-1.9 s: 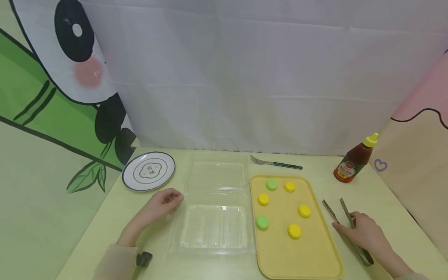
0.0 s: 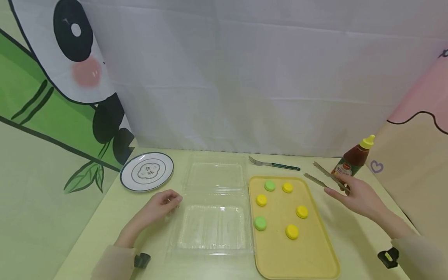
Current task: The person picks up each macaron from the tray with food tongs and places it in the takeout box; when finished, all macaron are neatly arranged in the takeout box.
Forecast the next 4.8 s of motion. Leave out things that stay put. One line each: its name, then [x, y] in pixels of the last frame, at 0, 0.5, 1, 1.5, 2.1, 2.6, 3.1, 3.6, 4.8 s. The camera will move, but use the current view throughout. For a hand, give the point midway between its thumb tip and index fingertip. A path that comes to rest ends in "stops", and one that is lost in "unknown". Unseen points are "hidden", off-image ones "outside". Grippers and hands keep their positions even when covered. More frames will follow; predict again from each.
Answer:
metal food tongs: [337, 186] [324, 187] [315, 191] [312, 193] [312, 193] [312, 192] [307, 186] [293, 181] [244, 191]
yellow macaron: [288, 187] [288, 187] [288, 187] [288, 187] [288, 187] [287, 187] [282, 181] [266, 176] [218, 190]
right hand: [320, 182] [310, 188] [300, 192] [298, 194] [298, 195] [298, 193] [294, 189] [279, 184] [233, 195]

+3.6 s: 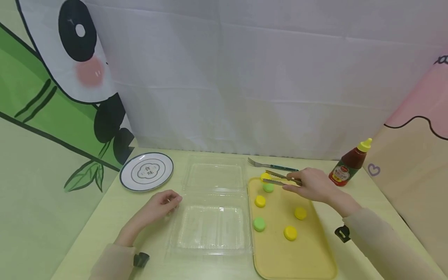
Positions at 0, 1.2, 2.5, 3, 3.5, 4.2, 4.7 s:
metal food tongs: [291, 182] [243, 192] [220, 208] stops
yellow macaron: [265, 177] [217, 190] [195, 210] stops
right hand: [278, 185] [232, 195] [213, 212] [212, 214] [211, 214] [208, 210] [210, 209]

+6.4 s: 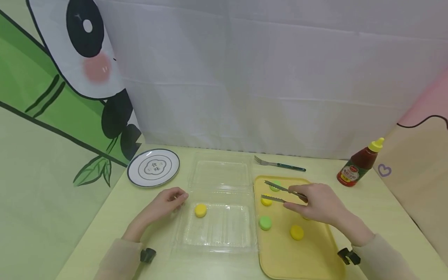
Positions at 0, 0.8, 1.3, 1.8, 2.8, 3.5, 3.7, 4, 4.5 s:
metal food tongs: [293, 198] [319, 210] [331, 218] [336, 224] [337, 226] [338, 227] [338, 227] [337, 225] [334, 218]
right hand: [279, 201] [304, 210] [316, 218] [321, 223] [323, 226] [323, 227] [323, 226] [323, 225] [319, 217]

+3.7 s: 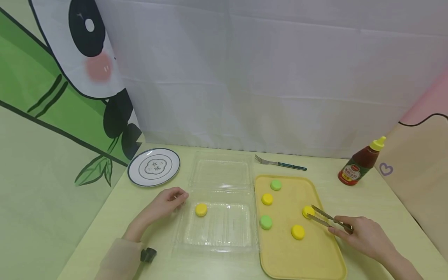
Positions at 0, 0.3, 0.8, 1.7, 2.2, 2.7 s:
metal food tongs: [337, 226] [336, 224] [333, 217] [316, 206] [301, 201] [280, 200]
yellow macaron: [308, 212] [307, 210] [304, 204] [284, 196] [270, 193] [249, 194]
right hand: [322, 225] [322, 223] [319, 216] [300, 207] [286, 202] [265, 202]

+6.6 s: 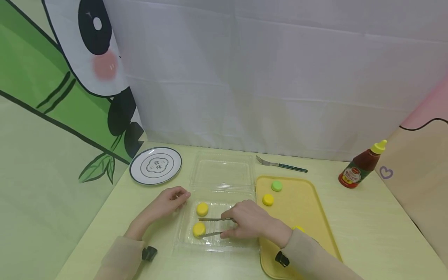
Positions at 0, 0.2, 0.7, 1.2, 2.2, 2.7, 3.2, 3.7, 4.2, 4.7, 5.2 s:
metal food tongs: [229, 226] [229, 226] [228, 225] [230, 221] [248, 205] [263, 200] [275, 199] [288, 203] [301, 212] [314, 223] [321, 233]
right hand: [217, 229] [216, 230] [215, 228] [216, 222] [235, 207] [249, 202] [261, 202] [274, 205] [287, 213] [299, 224] [305, 233]

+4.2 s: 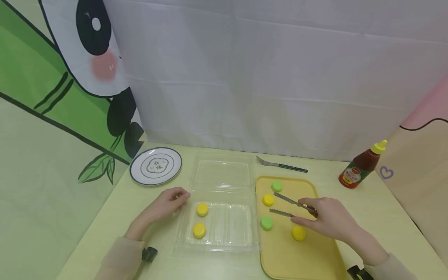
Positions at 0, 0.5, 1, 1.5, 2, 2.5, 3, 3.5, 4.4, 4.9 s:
metal food tongs: [302, 212] [315, 223] [323, 233] [326, 242] [327, 245] [329, 244] [330, 245] [330, 243] [321, 224] [310, 216]
yellow macaron: [299, 233] [299, 233] [299, 233] [299, 233] [299, 233] [299, 232] [299, 232] [299, 230] [289, 213] [278, 208]
right hand: [288, 212] [300, 223] [307, 233] [311, 241] [312, 244] [313, 245] [314, 245] [315, 243] [306, 227] [295, 217]

